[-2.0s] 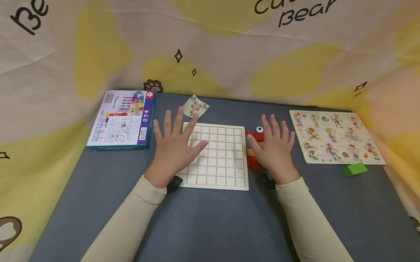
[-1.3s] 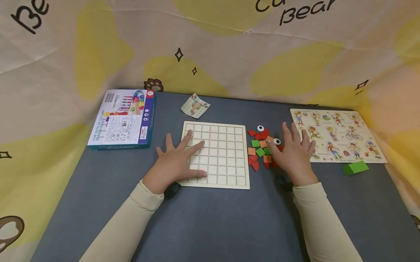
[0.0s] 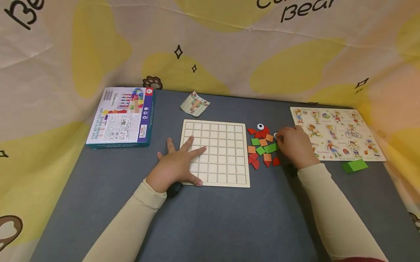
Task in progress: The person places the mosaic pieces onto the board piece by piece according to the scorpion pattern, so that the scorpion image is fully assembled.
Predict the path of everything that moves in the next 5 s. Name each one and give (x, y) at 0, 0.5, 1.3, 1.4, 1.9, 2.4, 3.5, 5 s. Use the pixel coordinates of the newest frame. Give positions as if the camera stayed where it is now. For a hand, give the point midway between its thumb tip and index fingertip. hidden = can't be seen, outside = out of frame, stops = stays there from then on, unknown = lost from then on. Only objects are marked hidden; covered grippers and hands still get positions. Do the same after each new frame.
round eye piece: (276, 135) (275, 135) (227, 127) (224, 126) stops
right hand: (276, 137) (275, 137) (225, 128) (221, 128) (219, 130) (220, 131) (242, 113) (251, 124)

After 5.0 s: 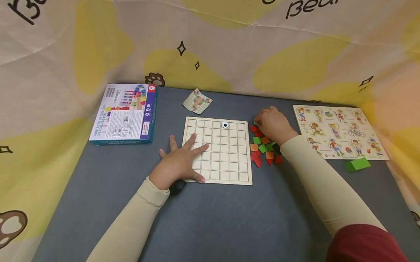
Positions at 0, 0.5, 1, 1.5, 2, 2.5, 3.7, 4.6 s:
round eye piece: (257, 122) (256, 123) (228, 119) (208, 123) stops
right hand: (254, 122) (257, 127) (226, 122) (206, 126) (205, 126) (207, 124) (250, 131) (249, 132)

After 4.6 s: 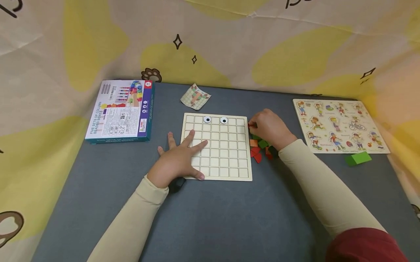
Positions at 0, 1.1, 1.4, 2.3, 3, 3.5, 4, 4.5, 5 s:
red quarter-circle piece: (251, 124) (197, 119) stops
red quarter-circle piece: (258, 129) (258, 129) (258, 129) (258, 129) (258, 129) (258, 129) (258, 129) (256, 128) (250, 120)
right hand: (248, 128) (196, 122) (196, 126) (198, 119) (270, 116) (275, 126) (266, 129) (256, 129) (250, 121)

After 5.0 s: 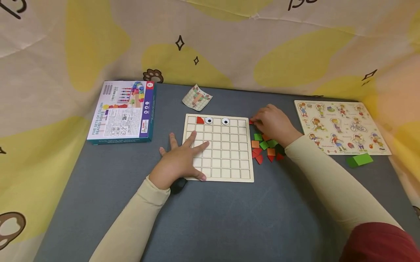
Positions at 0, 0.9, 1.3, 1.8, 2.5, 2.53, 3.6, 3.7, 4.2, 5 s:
red quarter-circle piece: (251, 121) (256, 119) (254, 120) (234, 122) stops
green square tile: (258, 137) (258, 137) (258, 137) (258, 137) (258, 137) (258, 137) (258, 137) (258, 137) (256, 134) (234, 129)
right hand: (251, 122) (256, 126) (253, 123) (233, 124) (234, 125) (234, 124) (259, 139) (259, 141) (258, 137) (239, 134)

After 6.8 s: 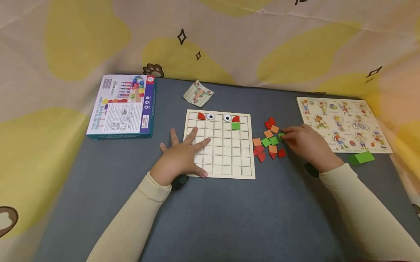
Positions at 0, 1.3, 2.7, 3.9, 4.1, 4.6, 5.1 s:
green square tile: (281, 136) (199, 123) stops
orange square tile: (274, 129) hidden (273, 130) (218, 123) stops
right hand: (282, 140) (200, 127) (274, 133) (218, 125) (218, 127) (220, 127) (257, 122)

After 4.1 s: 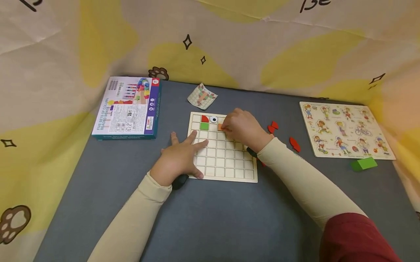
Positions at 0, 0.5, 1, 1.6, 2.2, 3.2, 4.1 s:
orange square tile: (271, 137) (271, 137) (271, 137) (271, 137) (271, 137) (261, 125) (221, 135)
right hand: (221, 129) (223, 130) (260, 125) (273, 141) (271, 141) (259, 128) (221, 140)

